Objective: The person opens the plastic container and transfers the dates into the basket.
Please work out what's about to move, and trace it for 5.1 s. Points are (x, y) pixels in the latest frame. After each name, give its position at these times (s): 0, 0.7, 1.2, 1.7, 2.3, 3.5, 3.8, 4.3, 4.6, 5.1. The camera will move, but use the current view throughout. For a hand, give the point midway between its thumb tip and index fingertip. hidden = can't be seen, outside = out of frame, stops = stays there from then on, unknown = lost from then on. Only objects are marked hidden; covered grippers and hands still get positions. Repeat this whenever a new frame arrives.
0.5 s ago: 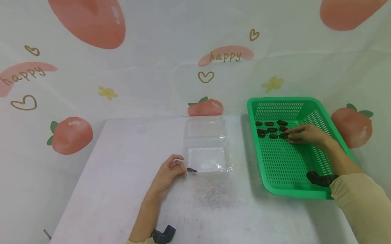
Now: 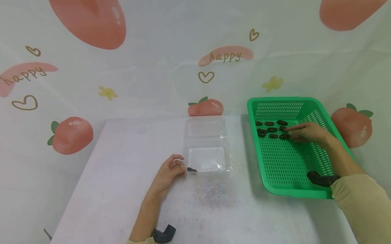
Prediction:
dark brown date: (192, 169) (192, 169) (192, 169) (192, 169) (192, 169) (191, 170) (190, 170) (193, 164) (198, 160) (217, 149)
right hand: (288, 132) (277, 124) (251, 130) (225, 139) (198, 153) (190, 171) (189, 172) (192, 165) (197, 160) (218, 149)

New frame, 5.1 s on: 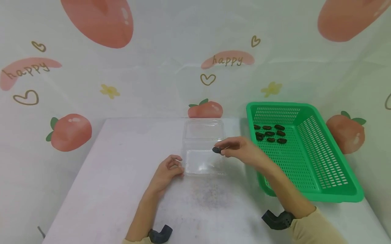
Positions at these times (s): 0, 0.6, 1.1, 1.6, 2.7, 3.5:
dark brown date: (217, 150) (248, 136) (266, 135) (268, 139) (265, 145) (266, 145)
right hand: (218, 150) (249, 138) (269, 135) (273, 139) (271, 145) (276, 135)

